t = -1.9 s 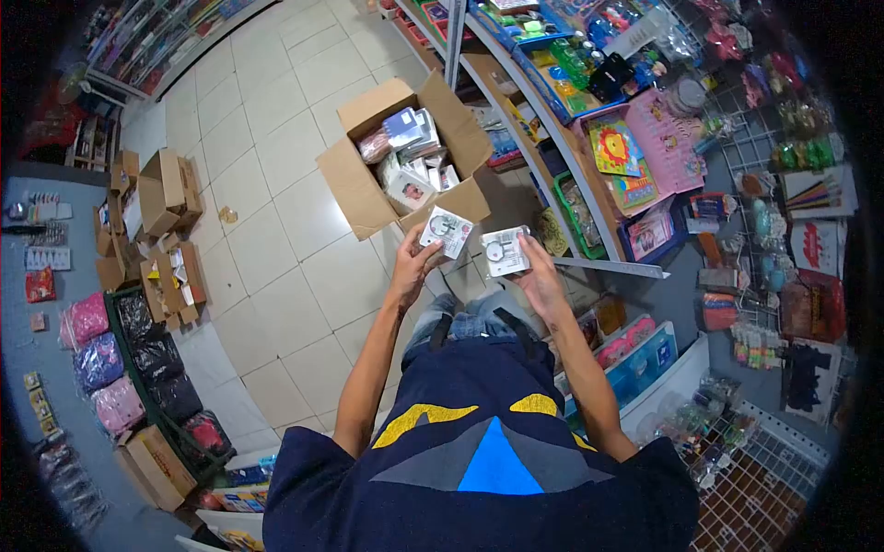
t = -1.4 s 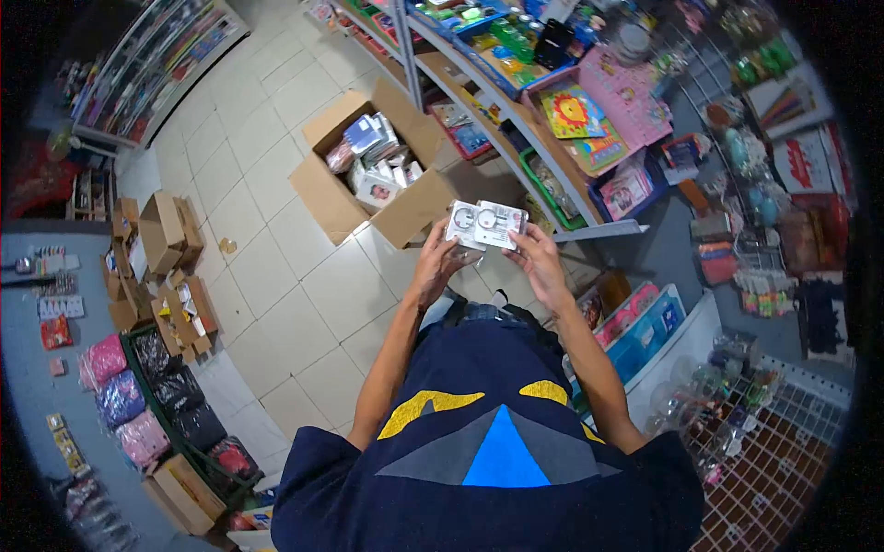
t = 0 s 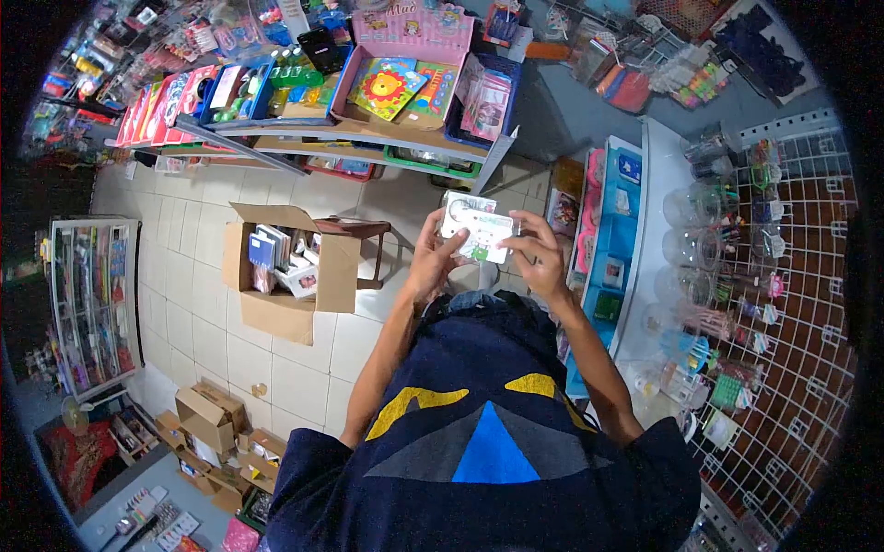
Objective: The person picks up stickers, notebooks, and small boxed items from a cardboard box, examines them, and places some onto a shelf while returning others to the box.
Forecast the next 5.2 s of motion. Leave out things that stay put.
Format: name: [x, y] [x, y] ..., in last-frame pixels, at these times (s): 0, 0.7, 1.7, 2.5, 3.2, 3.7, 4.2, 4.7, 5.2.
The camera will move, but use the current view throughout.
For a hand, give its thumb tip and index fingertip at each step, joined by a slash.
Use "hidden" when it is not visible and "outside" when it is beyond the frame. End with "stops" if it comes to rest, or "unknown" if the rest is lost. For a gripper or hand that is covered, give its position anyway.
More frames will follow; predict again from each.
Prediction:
white mini notebook with round drawing: [464, 214] [464, 214] [465, 213] [464, 232] hidden hidden hidden [540, 155] [502, 167]
white mini notebook with round drawing: [486, 236] [480, 238] [479, 237] [499, 241] [519, 239] [573, 207] [581, 210] [572, 203] [583, 203]
left hand: [465, 231]/[460, 212] [470, 240]/[463, 211] [470, 234]/[462, 209] [456, 224]/[462, 213] [499, 203]/[501, 224] [550, 214]/[569, 210] [559, 217]/[578, 207] [511, 143]/[520, 138] [512, 159]/[523, 145]
right hand: [517, 248]/[507, 240] [511, 230]/[509, 218] [500, 232]/[501, 221] [506, 229]/[507, 220] [517, 229]/[522, 205] [606, 201]/[574, 191] [595, 213]/[580, 205] [586, 205]/[575, 196] [585, 217]/[589, 203]

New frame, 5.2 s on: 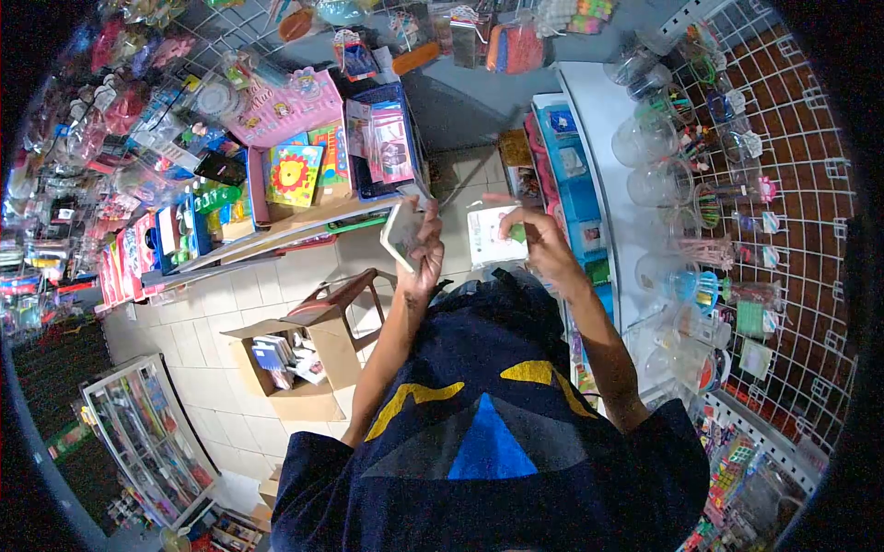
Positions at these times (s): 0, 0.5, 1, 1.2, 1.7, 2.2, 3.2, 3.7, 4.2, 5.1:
white mini notebook with round drawing: [403, 233] [412, 250] [438, 246] [437, 244] hidden hidden hidden hidden hidden hidden
white mini notebook with round drawing: [496, 235] [483, 229] [474, 229] [466, 234] [466, 243] [548, 178] [572, 159] [572, 153] [576, 162] [576, 162]
left hand: [409, 219]/[415, 198] [387, 218]/[436, 210] [419, 237]/[425, 192] [421, 218]/[427, 192] [458, 228]/[458, 203] [449, 233]/[446, 221] [423, 306]/[426, 309] [433, 330]/[432, 332] [424, 371]/[426, 372] [430, 423]/[435, 420]
right hand: [505, 247]/[501, 233] [499, 248]/[492, 215] [491, 224]/[480, 221] [474, 237]/[468, 236] [473, 253]/[471, 250] [556, 185]/[547, 181] [574, 152]/[572, 153] [562, 156]/[577, 159] [474, 221]/[466, 215] [353, 343]/[355, 336]

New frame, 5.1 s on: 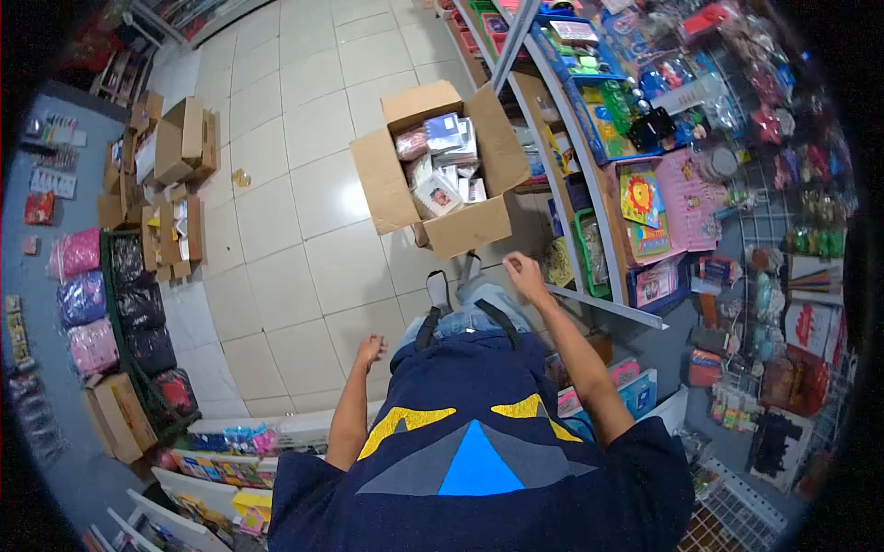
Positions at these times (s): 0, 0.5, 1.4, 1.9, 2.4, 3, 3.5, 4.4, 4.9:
white spiral notebook with pink photo: [438, 196] [438, 196] [442, 170] [481, 147] [442, 169] [454, 258] [506, 355] [569, 443] [569, 435]
white spiral notebook with red photo: hidden hidden [421, 185] [399, 181] [421, 167] [433, 275] hidden hidden hidden
left hand: [383, 335]/[382, 337] [374, 359]/[377, 360] [382, 208]/[381, 206] [392, 179]/[392, 173] [427, 169]/[435, 162] [443, 251]/[453, 248] [510, 355]/[512, 346] [544, 333]/[540, 330] [446, 310]/[442, 307]
right hand: [507, 262]/[510, 261] [445, 193]/[454, 173] [452, 166]/[450, 163] [493, 150]/[490, 145] [452, 171]/[459, 157] [462, 266]/[481, 252] [516, 370]/[528, 372] [575, 452]/[575, 450] [574, 445]/[568, 443]

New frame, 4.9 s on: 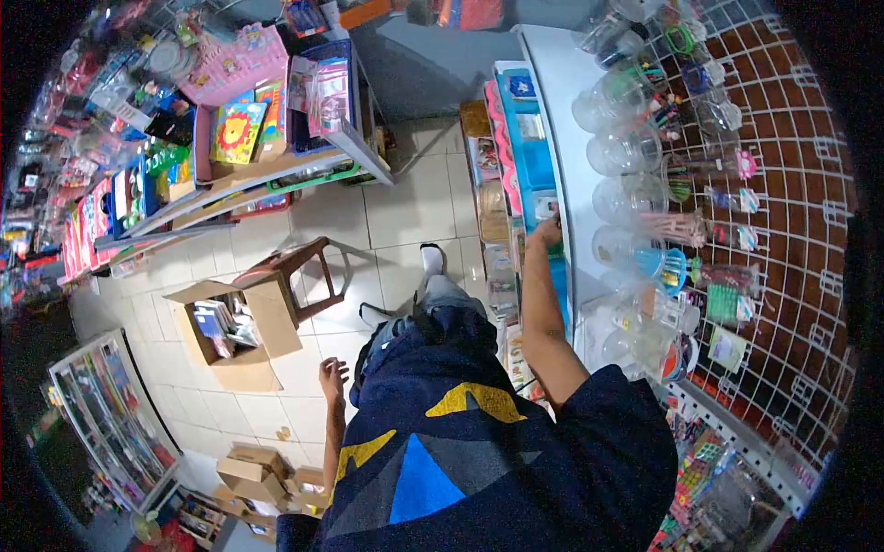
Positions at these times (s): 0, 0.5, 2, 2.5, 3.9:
left hand: [335, 359]/[336, 358] [360, 369]/[359, 364] [351, 423]/[354, 421] [350, 437]/[356, 434] [327, 426]/[331, 423]
right hand: [558, 209]/[556, 212] [540, 196]/[547, 203] [284, 320]/[287, 314] [243, 337]/[234, 329] [232, 356]/[228, 357]

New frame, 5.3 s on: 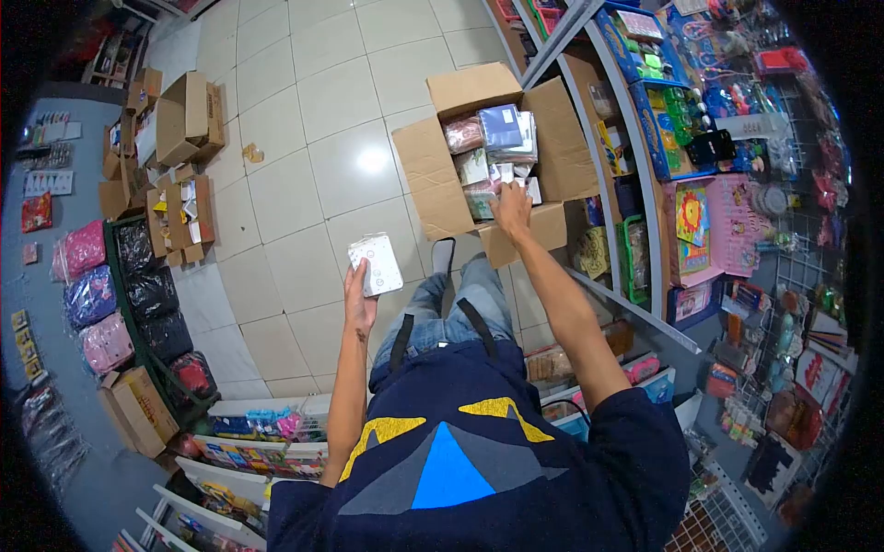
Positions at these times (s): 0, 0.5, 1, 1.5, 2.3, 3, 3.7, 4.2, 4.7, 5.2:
white wrapped mini notebook with faint print: [376, 265] [380, 264] [377, 274] [374, 287] [392, 261] [436, 242] hidden hidden hidden hidden
white spiral notebook with leaf print: [472, 167] [472, 167] [472, 167] [476, 172] [527, 197] [459, 245] [534, 302] [578, 379] [599, 422] [623, 426]
notebook with green cartoon cover: [483, 206] [504, 200] stops
left hand: [362, 262]/[366, 253] [366, 260]/[370, 251] [364, 273]/[367, 263] [362, 285]/[363, 276] [373, 261]/[384, 253] [431, 237]/[444, 225] [533, 310]/[539, 295] [578, 382]/[579, 372] [573, 372]/[567, 360] [432, 352]/[423, 345]
right hand: [493, 203]/[499, 190] [527, 208]/[522, 202] [513, 185]/[517, 178] [490, 176]/[496, 174] [554, 190]/[536, 181] [483, 230]/[481, 221] [551, 298]/[550, 292] [573, 387]/[574, 382] [587, 425]/[589, 422] [620, 429]/[618, 428]

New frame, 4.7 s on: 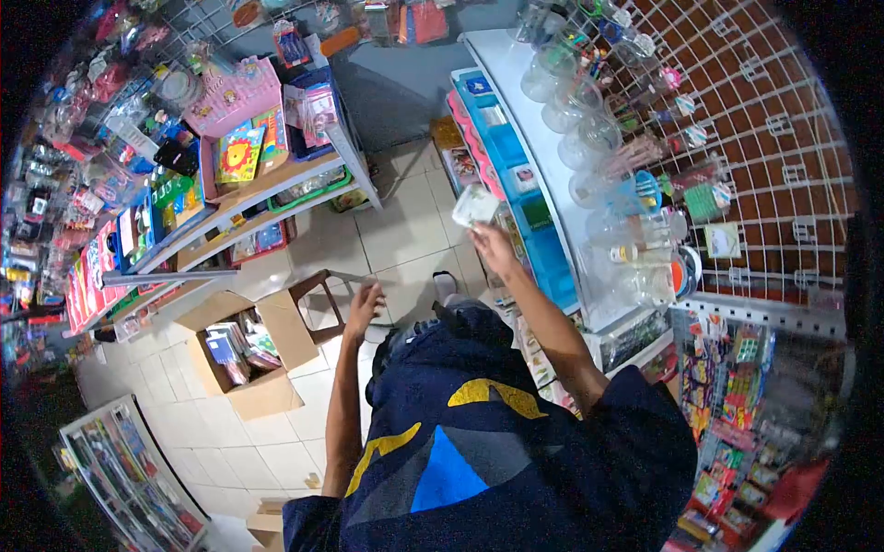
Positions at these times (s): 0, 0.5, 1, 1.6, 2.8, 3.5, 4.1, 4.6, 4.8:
white spiral notebook with leaf print: [475, 207] [504, 147] [506, 144] [508, 147] hidden hidden hidden hidden hidden
notebook with green cartoon cover: [261, 341] [261, 341] [261, 341] [261, 341] [261, 341] [247, 344] [271, 385] [276, 378] [272, 363]
left hand: [378, 288]/[378, 285] [389, 408]/[391, 409] [424, 433]/[421, 429] [404, 415]/[404, 408] [392, 451]/[397, 450] [382, 447]/[387, 443] [272, 404]/[274, 398] [274, 391]/[272, 383] [270, 377]/[268, 371]
right hand: [479, 224]/[478, 218] [507, 152]/[510, 152] [504, 143]/[499, 144] [483, 156]/[495, 151] [258, 348]/[249, 341] [247, 339]/[238, 333] [276, 393]/[273, 385] [280, 376]/[278, 366] [280, 364]/[277, 352]

